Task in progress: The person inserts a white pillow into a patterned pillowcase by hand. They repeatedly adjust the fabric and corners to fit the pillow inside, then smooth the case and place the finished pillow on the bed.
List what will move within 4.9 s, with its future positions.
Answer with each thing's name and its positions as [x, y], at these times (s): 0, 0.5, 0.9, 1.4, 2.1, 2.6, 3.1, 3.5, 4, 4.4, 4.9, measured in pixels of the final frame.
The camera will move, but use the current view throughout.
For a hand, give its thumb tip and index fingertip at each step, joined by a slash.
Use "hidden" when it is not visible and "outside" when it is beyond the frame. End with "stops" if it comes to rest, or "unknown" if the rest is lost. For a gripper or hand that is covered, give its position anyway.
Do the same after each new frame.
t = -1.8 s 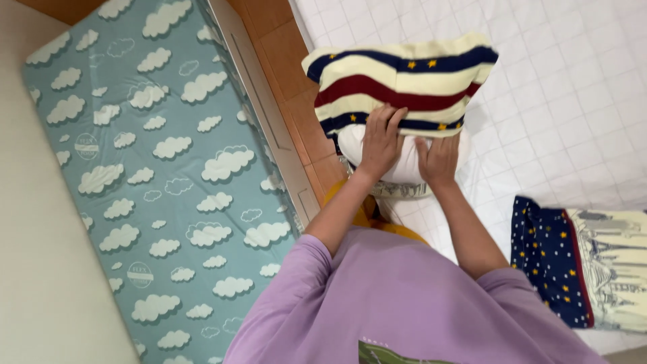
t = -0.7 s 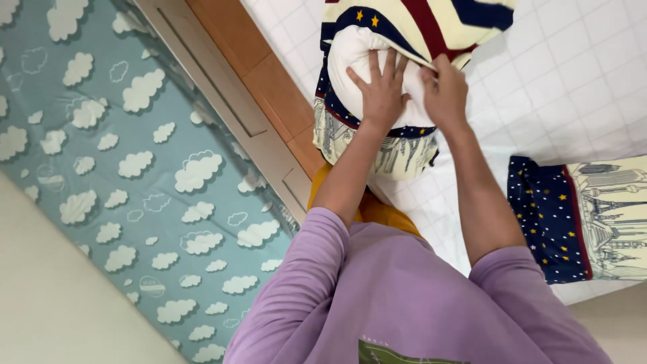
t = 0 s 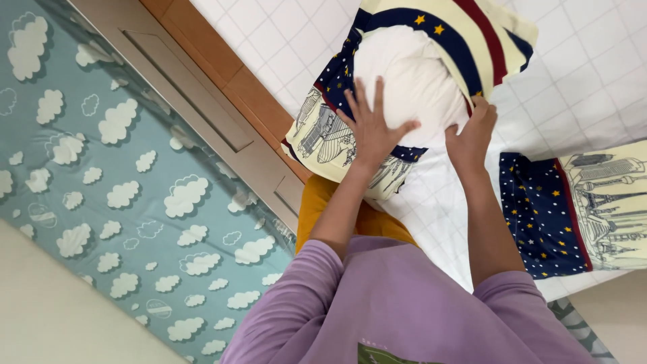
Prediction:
striped star-patterned pillowcase: [404, 93] [393, 88] [379, 87] [373, 97] [367, 87] [355, 73] [351, 46] [349, 46] [350, 44] [351, 59] [353, 66]
white pillow: [406, 86] [406, 77] [396, 83] [384, 96] [377, 96] [359, 87] [359, 50] [353, 50] [355, 42] [356, 62] [375, 47]
left hand: [422, 124]/[384, 77] [395, 109]/[387, 67] [381, 40]/[380, 24] [370, 48]/[376, 33] [335, 53]/[354, 38] [326, 58]/[346, 44] [377, 86]/[390, 51] [360, 80]/[367, 45] [361, 69]/[373, 43] [349, 101]/[341, 82] [366, 59]/[358, 49]
right hand: [453, 127]/[471, 99] [388, 87]/[401, 67] [368, 84]/[381, 69] [351, 79]/[381, 59] [343, 71]/[371, 54] [414, 81]/[422, 75] [353, 108]/[349, 111] [381, 66]/[414, 60] [369, 54]/[404, 45] [361, 114]/[381, 106] [366, 89]/[381, 82]

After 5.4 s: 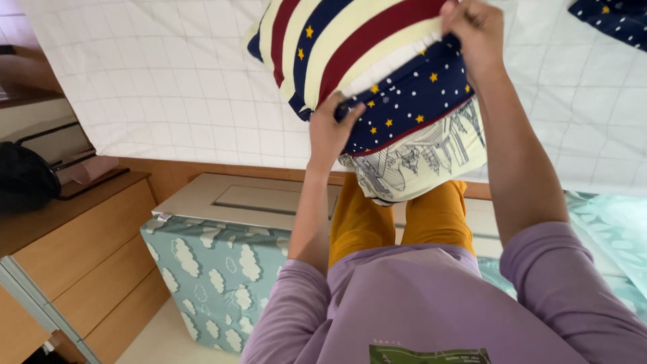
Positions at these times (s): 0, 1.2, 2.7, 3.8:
striped star-patterned pillowcase: [382, 81] [462, 123] [428, 102] [440, 105]
left hand: [362, 104]/[349, 104] [315, 154]/[328, 143] [337, 106]/[312, 85] [320, 101]/[316, 114]
right hand: [441, 22]/[448, 29] [418, 197]/[411, 187] [571, 122]/[568, 123] [525, 129]/[556, 116]

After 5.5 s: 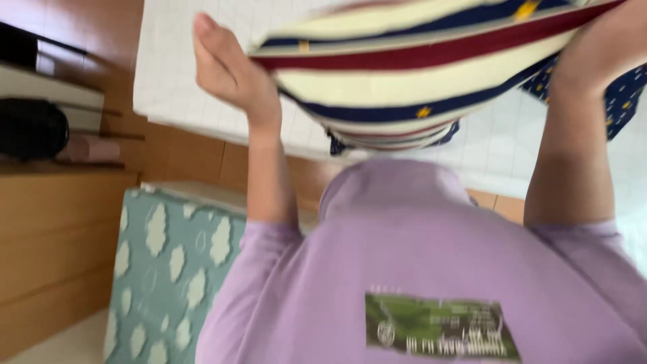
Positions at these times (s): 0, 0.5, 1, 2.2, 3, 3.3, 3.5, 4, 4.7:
striped star-patterned pillowcase: [404, 76] [421, 47] [431, 30] [449, 42] [448, 41] [428, 45] [425, 48] [427, 46] [430, 41]

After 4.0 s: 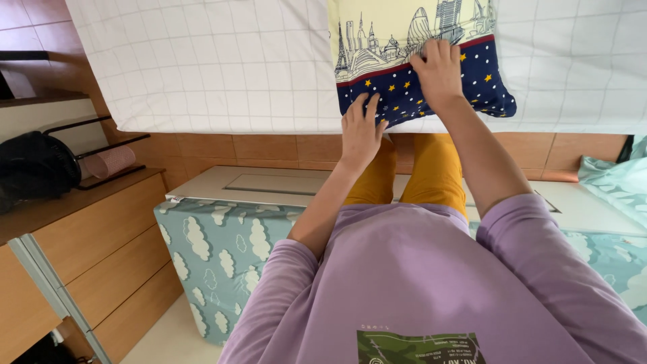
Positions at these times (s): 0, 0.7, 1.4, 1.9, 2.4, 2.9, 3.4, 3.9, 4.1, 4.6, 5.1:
striped star-patterned pillowcase: [414, 40] [418, 28] [386, 29] [367, 28] outside [465, 31] [476, 22] [413, 105] [418, 137] [424, 199] [349, 190]
white pillow: hidden hidden hidden hidden hidden outside outside [467, 78] [459, 131] [403, 187] hidden
left hand: [385, 123]/[376, 95] [403, 102]/[402, 87] [383, 121]/[394, 113] [383, 127]/[362, 107] [456, 119]/[462, 118] [454, 36]/[436, 9] [456, 29]/[447, 33] [469, 142]/[451, 136] [456, 173]/[424, 178] [391, 210]/[339, 166] [246, 125]/[260, 130]
right hand: [421, 66]/[416, 61] [447, 83]/[450, 81] [402, 122]/[407, 119] [402, 71]/[405, 70] [474, 144]/[477, 131] [475, 95]/[488, 61] [511, 52]/outside [504, 76]/[514, 61] [507, 108]/[514, 104] [479, 187]/[506, 145] [231, 229]/[269, 228]

